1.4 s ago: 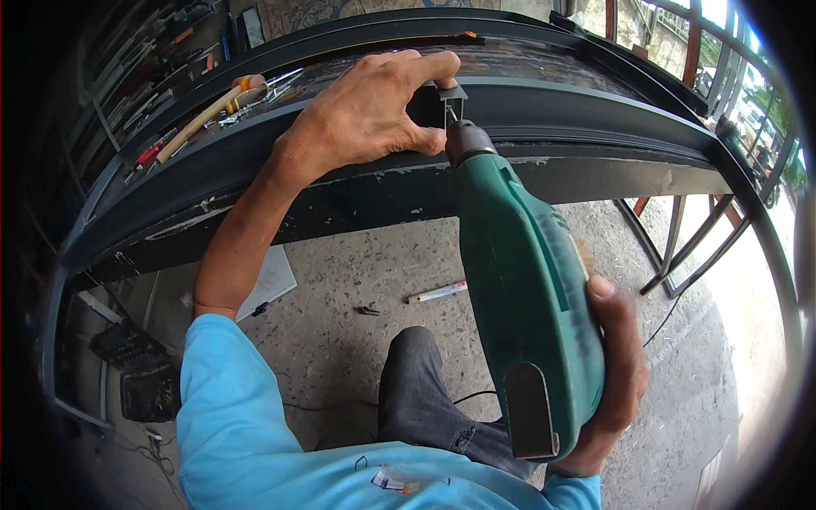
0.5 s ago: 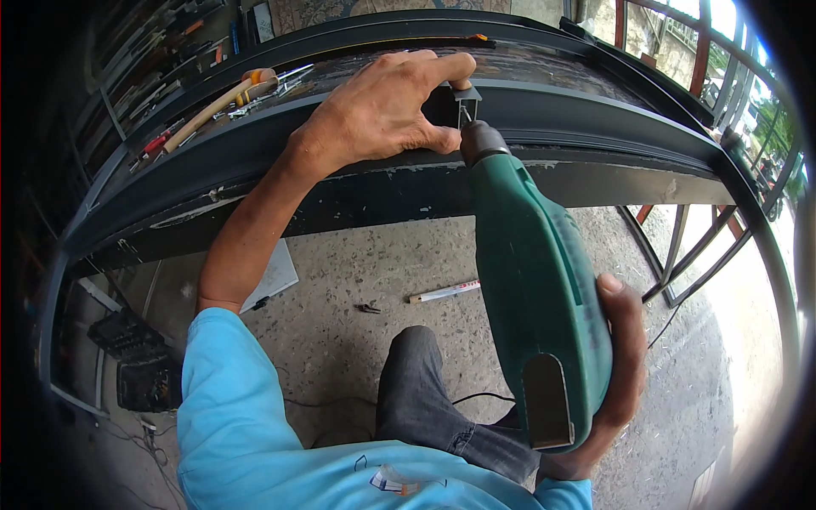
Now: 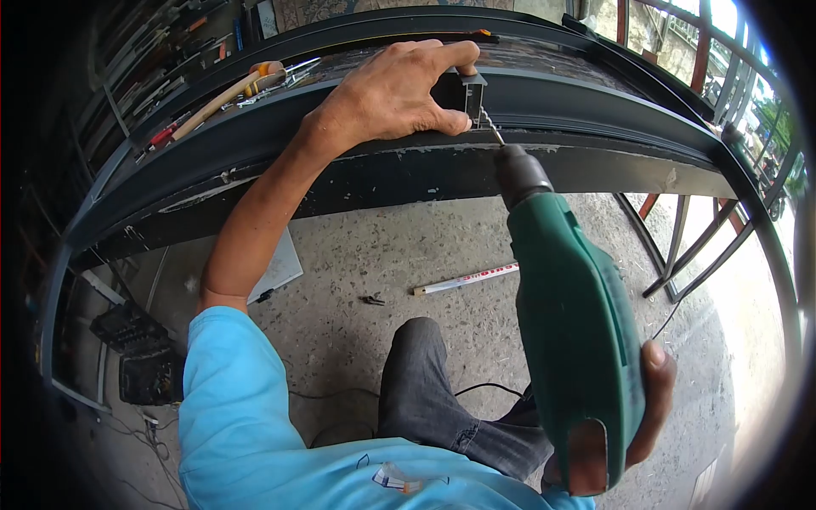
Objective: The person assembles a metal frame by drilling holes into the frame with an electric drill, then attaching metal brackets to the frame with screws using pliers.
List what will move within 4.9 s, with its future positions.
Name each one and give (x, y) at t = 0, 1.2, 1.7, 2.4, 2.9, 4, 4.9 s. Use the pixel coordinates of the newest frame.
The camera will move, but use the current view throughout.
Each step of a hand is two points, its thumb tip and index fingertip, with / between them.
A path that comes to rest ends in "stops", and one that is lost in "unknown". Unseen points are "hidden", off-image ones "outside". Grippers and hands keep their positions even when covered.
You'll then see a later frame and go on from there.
green electric drill: (574, 321) (550, 270) (547, 269) (535, 269) (539, 268) stops
small dark metal bracket: (469, 97) (410, 33) stops
left hand: (463, 128)/(461, 70) (438, 121)/(404, 68) (441, 121)/(408, 64) (439, 108)/(412, 56) (438, 112)/(410, 57) stops
right hand: (659, 355)/(623, 321) (525, 350)/(601, 281) (523, 348)/(602, 278) (527, 341)/(587, 258) (538, 335)/(590, 254) (538, 335)/(593, 254) (530, 330)/(594, 248)

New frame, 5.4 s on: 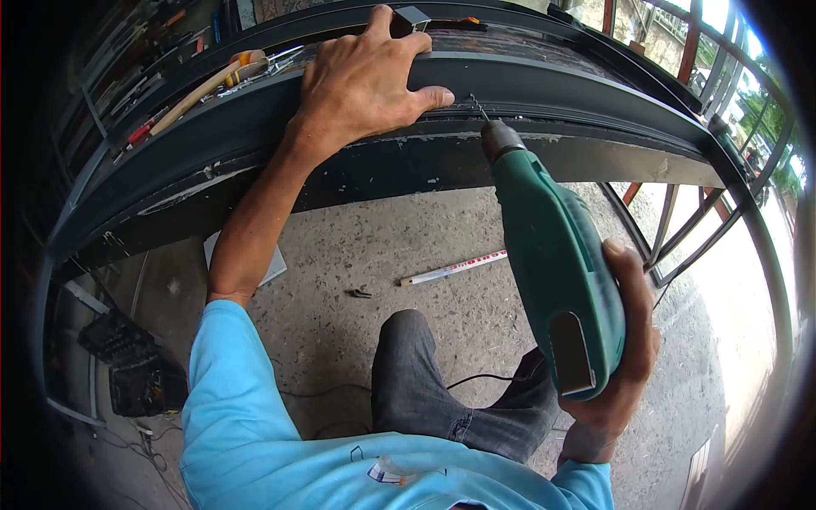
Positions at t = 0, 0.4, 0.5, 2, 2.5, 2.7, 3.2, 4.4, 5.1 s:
green electric drill: (557, 261) (564, 259) (565, 259) (549, 244) (581, 240) (578, 241) (552, 227) (594, 237) (599, 231)
right hand: (555, 329)/(607, 243) (560, 327)/(614, 236) (566, 325)/(618, 232) (579, 300)/(597, 208) (598, 324)/(630, 210) (587, 314)/(627, 215) (557, 285)/(595, 203) (592, 337)/(657, 235) (594, 304)/(653, 238)

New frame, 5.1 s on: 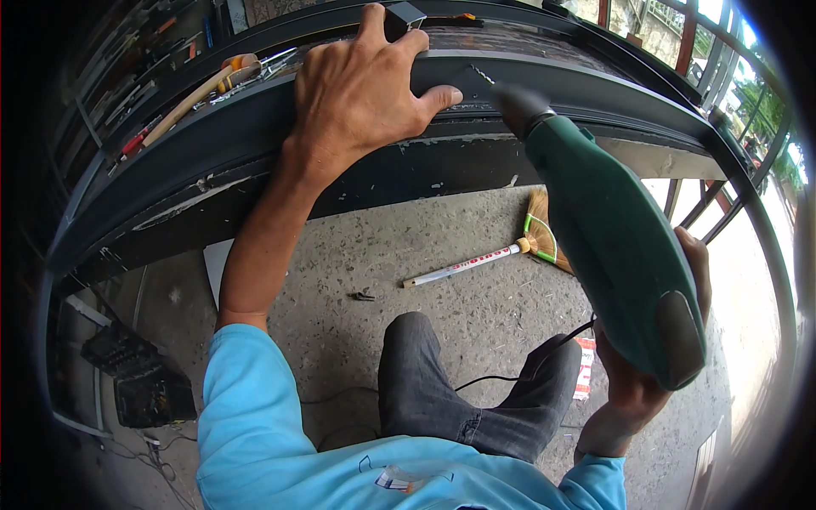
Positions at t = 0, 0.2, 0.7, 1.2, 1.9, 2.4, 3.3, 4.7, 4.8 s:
green electric drill: (613, 238) (604, 246) (595, 250) (600, 248) (576, 211) (567, 183) (563, 200) (681, 291) (674, 308)
small dark metal bracket: (404, 18) (405, 19) (409, 19) (408, 19) (408, 19) (408, 19) (400, 20) (426, 5) (460, 10)
left hand: (446, 97)/(409, 43) (447, 97)/(410, 43) (447, 100)/(409, 41) (450, 102)/(411, 43) (454, 104)/(411, 41) (471, 115)/(411, 40) (441, 88)/(410, 31) (462, 85)/(437, 35) (474, 75)/(459, 37)
right hand: (608, 313)/(668, 245) (605, 315)/(668, 235) (605, 308)/(664, 213) (584, 313)/(662, 213) (590, 281)/(637, 175) (576, 268)/(619, 154) (566, 277)/(623, 160) (644, 361)/(703, 307) (628, 377)/(666, 325)

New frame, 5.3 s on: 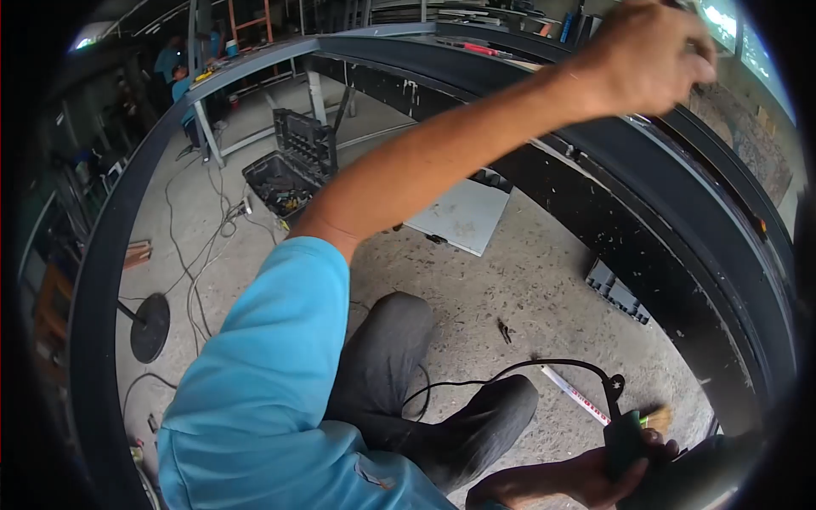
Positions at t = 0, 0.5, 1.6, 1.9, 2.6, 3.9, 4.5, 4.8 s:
green electric drill: (689, 469) (660, 333) (384, 279) (379, 251) (383, 263) (397, 291) stops
small dark metal bracket: (547, 48) (374, 25) (396, 56) (393, 49) (392, 52) (397, 51) (402, 51) (404, 52)
left hand: (696, 82)/(697, 68) (382, 33)/(375, 5) (390, 64)/(403, 49) (387, 56)/(398, 38) (388, 54)/(400, 41) (395, 69)/(402, 29) (398, 67)/(408, 33) (399, 66)/(409, 37)
right hand: (642, 469)/(671, 455) (590, 343)/(631, 312) (354, 298)/(370, 283) (361, 274)/(365, 257) (356, 276)/(374, 265) (368, 303)/(390, 293) stops

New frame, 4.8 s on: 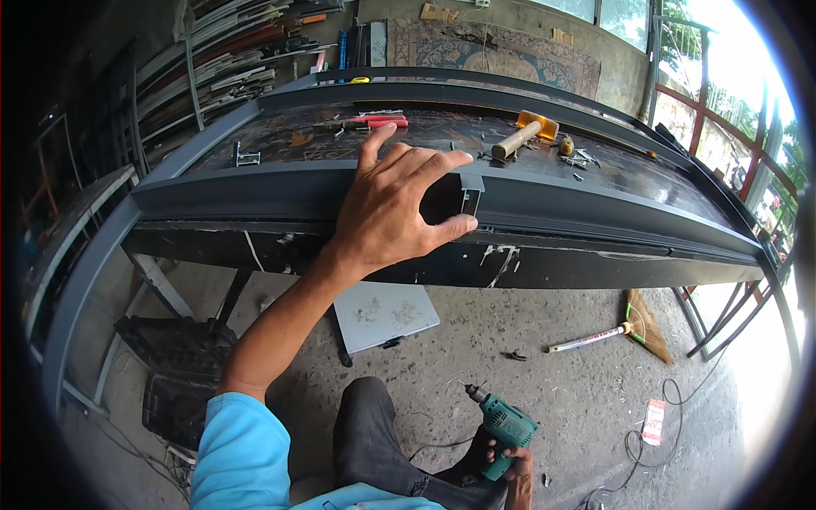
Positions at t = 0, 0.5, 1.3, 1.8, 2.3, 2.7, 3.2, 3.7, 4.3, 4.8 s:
green electric drill: (506, 425) (508, 429) (507, 427) (555, 435) (562, 413) (562, 417) (557, 408) (525, 390) (498, 382) (490, 371)
left hand: (472, 228)/(465, 164) (471, 225)/(468, 167) (475, 228)/(469, 154) (472, 231)/(468, 177) (470, 226)/(466, 172) (462, 229)/(468, 173) (450, 220)/(466, 171) (451, 216)/(464, 170) stops
right hand: (509, 453)/(496, 430) (509, 457)/(497, 434) (505, 458)/(495, 435) (519, 481)/(578, 450) (511, 454)/(590, 426) (513, 454)/(597, 435) (522, 443)/(598, 425) (496, 448)/(572, 419) (475, 440)/(541, 406) (472, 426)/(540, 380)

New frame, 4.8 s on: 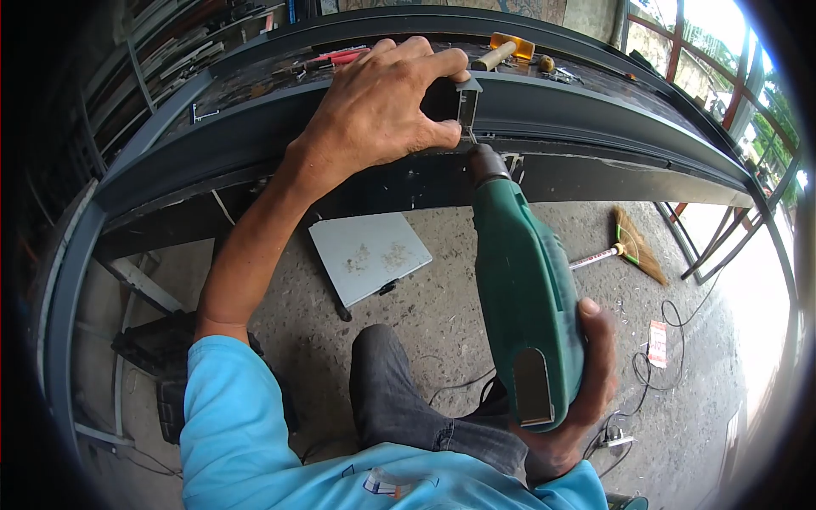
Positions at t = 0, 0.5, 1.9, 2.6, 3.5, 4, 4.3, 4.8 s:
green electric drill: (527, 291) (524, 293) (524, 293) (520, 294) (517, 293) (520, 291) (526, 294) (541, 330)
right hand: (514, 362)/(588, 293) (503, 369)/(577, 288) (504, 365)/(578, 289) (499, 363)/(573, 296) (502, 370)/(569, 294) (502, 371)/(572, 296) (506, 373)/(575, 297) (523, 404)/(598, 344)

